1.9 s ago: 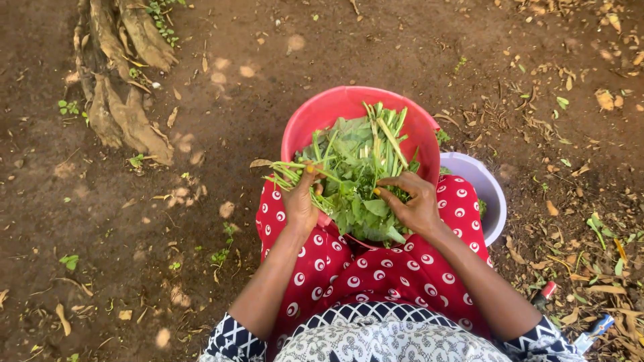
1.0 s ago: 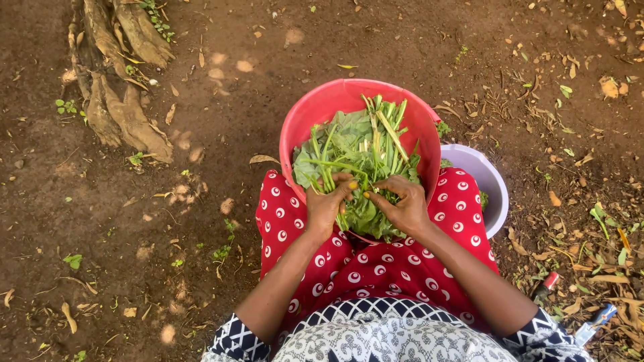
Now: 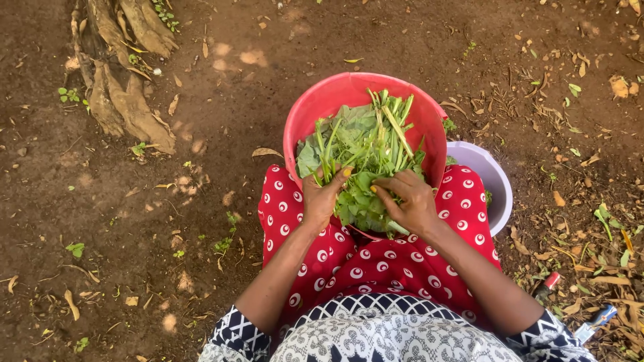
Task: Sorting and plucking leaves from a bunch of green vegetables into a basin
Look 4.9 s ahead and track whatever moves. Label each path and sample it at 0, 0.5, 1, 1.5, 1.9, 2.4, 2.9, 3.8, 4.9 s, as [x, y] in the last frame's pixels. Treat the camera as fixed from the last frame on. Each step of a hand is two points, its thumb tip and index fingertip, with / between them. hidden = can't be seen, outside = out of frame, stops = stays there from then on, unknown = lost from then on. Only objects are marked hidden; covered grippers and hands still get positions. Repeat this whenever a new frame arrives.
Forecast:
bunch of green vegetable stems: [332, 173] [346, 178] [350, 182] [329, 172] [341, 176] [348, 179] [345, 178] [341, 175] [315, 160]
handful of plucked green leaves: [366, 205] [374, 211] [376, 217] [373, 206] [373, 216] [374, 214] [375, 220] [373, 221] [394, 195]
left hand: [350, 167]/[346, 168] [364, 183]/[359, 180] [370, 188]/[359, 185] [346, 170]/[337, 173] [364, 182]/[351, 178] [367, 187]/[357, 184] [365, 185]/[357, 183] [364, 183]/[359, 178] [330, 165]/[333, 150]
right hand: [375, 188]/[374, 184] [374, 187]/[371, 185] [379, 198]/[372, 196] [386, 179]/[382, 173] [368, 193]/[366, 187] [380, 195]/[373, 192] [369, 202]/[372, 198] [366, 198]/[365, 192] [400, 173]/[406, 159]

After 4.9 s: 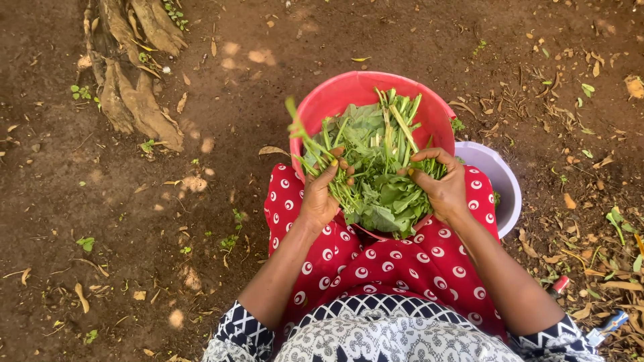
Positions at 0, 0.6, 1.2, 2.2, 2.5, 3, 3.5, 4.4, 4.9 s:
bunch of green vegetable stems: [322, 159] [312, 153] [400, 137] hidden hidden hidden hidden hidden hidden
handful of plucked green leaves: [401, 195] [467, 174] [531, 163] hidden hidden hidden hidden hidden hidden
handful of plucked green leaves: hidden hidden hidden hidden hidden [373, 188] [376, 197] [377, 203] [376, 198]
left hand: [337, 164]/[340, 150] [326, 152]/[333, 152] [405, 163]/[389, 151] [360, 165]/[358, 159] [366, 168]/[366, 164] [361, 164]/[361, 162] [366, 168]/[368, 165] [371, 172]/[365, 163] [369, 173]/[366, 168]
right hand: [407, 173]/[414, 159] [478, 141]/[485, 132] [559, 129]/[571, 119] [368, 166]/[365, 161] [373, 175]/[372, 173] [382, 173]/[380, 166] [382, 178]/[378, 171] [375, 180]/[374, 172] [391, 172]/[391, 170]

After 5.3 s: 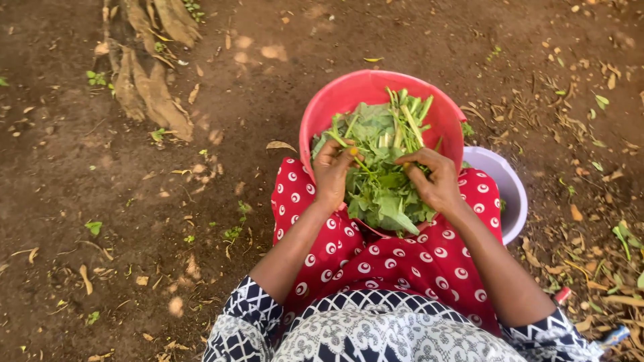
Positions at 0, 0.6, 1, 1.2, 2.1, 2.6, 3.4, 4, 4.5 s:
leafy green vegetable sprigs: [352, 155] [370, 158] [360, 157] [350, 151] [360, 165] [364, 165] [357, 158] [357, 160] [321, 142]
handful of plucked green leaves: [388, 189] [389, 203] [391, 200] [393, 189] [395, 209] [402, 214] [395, 210] [395, 209] [424, 178]
left hand: [354, 148]/[351, 143] [386, 169]/[384, 162] [383, 167]/[382, 163] [373, 158]/[371, 155] [386, 170]/[382, 165] [384, 171]/[382, 168] [375, 163]/[373, 162] [374, 163]/[373, 161] [339, 143]/[337, 140]
right hand: [405, 165]/[397, 161] [385, 179]/[386, 175] [398, 174]/[389, 175] [401, 167]/[392, 161] [386, 179]/[389, 174] [386, 190]/[389, 186] [382, 177]/[379, 174] [390, 176]/[387, 179] [422, 156]/[434, 141]

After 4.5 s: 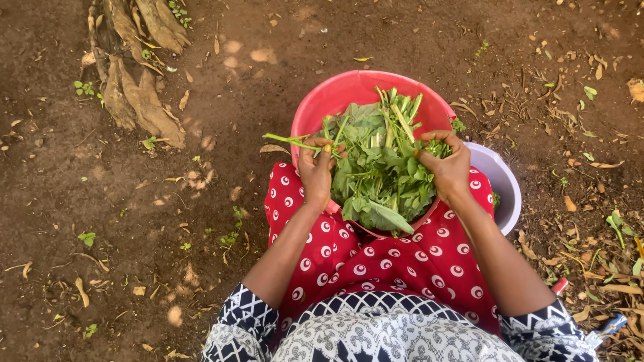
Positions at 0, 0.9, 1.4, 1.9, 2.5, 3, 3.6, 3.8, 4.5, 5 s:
leafy green vegetable sprigs: [310, 146] [348, 162] [363, 169] [377, 188] [376, 185] [377, 187] [333, 156] [342, 160] [356, 170] [360, 173]
handful of plucked green leaves: [415, 177] [389, 196] [397, 200] [399, 211] [398, 212] [397, 209] [392, 191] [391, 189] [397, 193] [394, 198]
left hand: [328, 146]/[326, 143] [372, 167]/[363, 165] [382, 177]/[376, 166] [373, 180]/[377, 178] [369, 178]/[374, 175] [372, 176]/[375, 175] [356, 158]/[351, 156] [361, 160]/[357, 157] [366, 165]/[367, 162] [371, 168]/[371, 164]
right hand: [411, 156]/[422, 140] [370, 179]/[374, 178] [383, 187]/[389, 181] [385, 193]/[388, 189] [389, 190]/[382, 185] [393, 183]/[388, 185] [387, 174]/[393, 157] [394, 173]/[392, 159] [388, 179]/[387, 172] [398, 179]/[387, 179]

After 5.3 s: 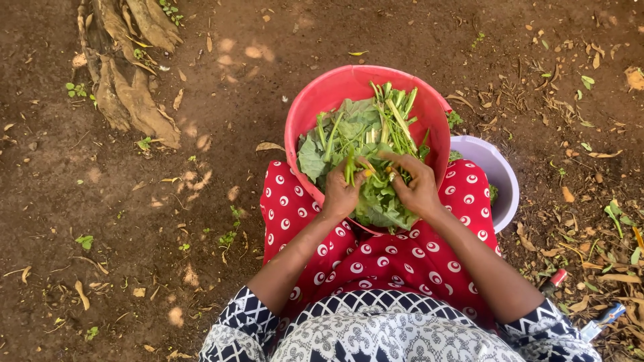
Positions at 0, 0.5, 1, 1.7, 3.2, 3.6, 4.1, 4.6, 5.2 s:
leafy green vegetable sprigs: [352, 169] [345, 163] [351, 165] [355, 166] [346, 161] [318, 153] [313, 154] [338, 160] [352, 161]
handful of plucked green leaves: [386, 201] [384, 207] [386, 208] [386, 206] [384, 207] [395, 190] [412, 183] [408, 190] [404, 200]
left hand: [365, 167]/[366, 164] [367, 166]/[363, 162] [367, 170]/[364, 167] [378, 171]/[377, 168] [356, 163]/[356, 162] [335, 146]/[339, 145] [324, 144]/[329, 144] [353, 179]/[346, 184] [365, 176]/[362, 179]
right hand: [391, 171]/[385, 169] [372, 180]/[374, 168] [375, 179]/[374, 175] [385, 174]/[380, 174] [383, 174]/[375, 179] [394, 165]/[401, 153] [414, 158]/[421, 148] [403, 165]/[405, 152] [391, 171]/[392, 165]

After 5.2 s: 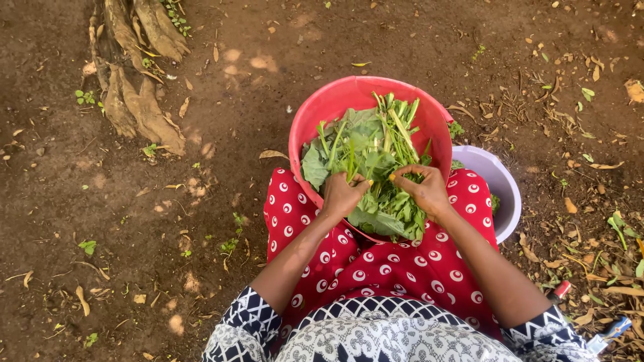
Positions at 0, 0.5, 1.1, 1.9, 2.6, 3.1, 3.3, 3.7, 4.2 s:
leafy green vegetable sprigs: [354, 169] [369, 173] [355, 165] [361, 167] [367, 173] [367, 174] [365, 170] [373, 179] [380, 189]
handful of plucked green leaves: [404, 207] [402, 216] [399, 218] [402, 218] [400, 220] [396, 222] [393, 220] [414, 197] [412, 203]
left hand: [366, 184]/[364, 187] [382, 191]/[373, 194] [372, 175]/[372, 175] [371, 179]/[368, 178] [373, 182]/[368, 188] [375, 185]/[369, 188] [373, 183]/[367, 185] [383, 197]/[373, 200] [385, 198]/[379, 202]
right hand: [392, 179]/[393, 173] [382, 177]/[384, 187] [377, 187]/[375, 180] [382, 189]/[381, 187] [379, 197]/[378, 197] [386, 189]/[382, 193] [385, 189]/[380, 190] [410, 163]/[412, 147] [402, 173]/[402, 169]

